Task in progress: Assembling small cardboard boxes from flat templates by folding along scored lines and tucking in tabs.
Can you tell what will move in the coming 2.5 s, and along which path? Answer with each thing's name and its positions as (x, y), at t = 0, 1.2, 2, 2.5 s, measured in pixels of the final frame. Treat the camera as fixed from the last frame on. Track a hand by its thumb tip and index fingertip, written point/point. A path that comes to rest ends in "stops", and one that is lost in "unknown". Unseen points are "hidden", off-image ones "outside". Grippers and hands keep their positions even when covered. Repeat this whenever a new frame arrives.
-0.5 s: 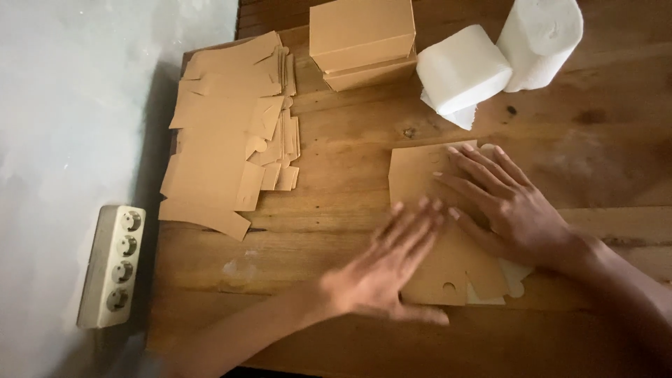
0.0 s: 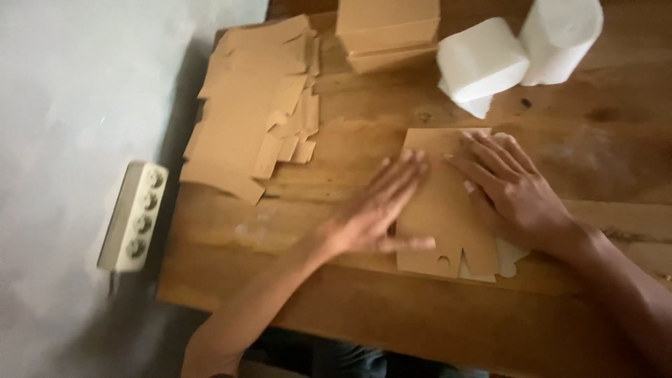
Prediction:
brown cardboard box template with white inside: (449, 204) (453, 200) (448, 187) (422, 174)
left hand: (430, 248)/(433, 167) (414, 282)/(432, 189) (401, 227)/(411, 218) (343, 171)/(338, 173)
right hand: (469, 186)/(448, 156) (467, 182)/(452, 151) (505, 162)/(487, 124) (486, 175)/(477, 144)

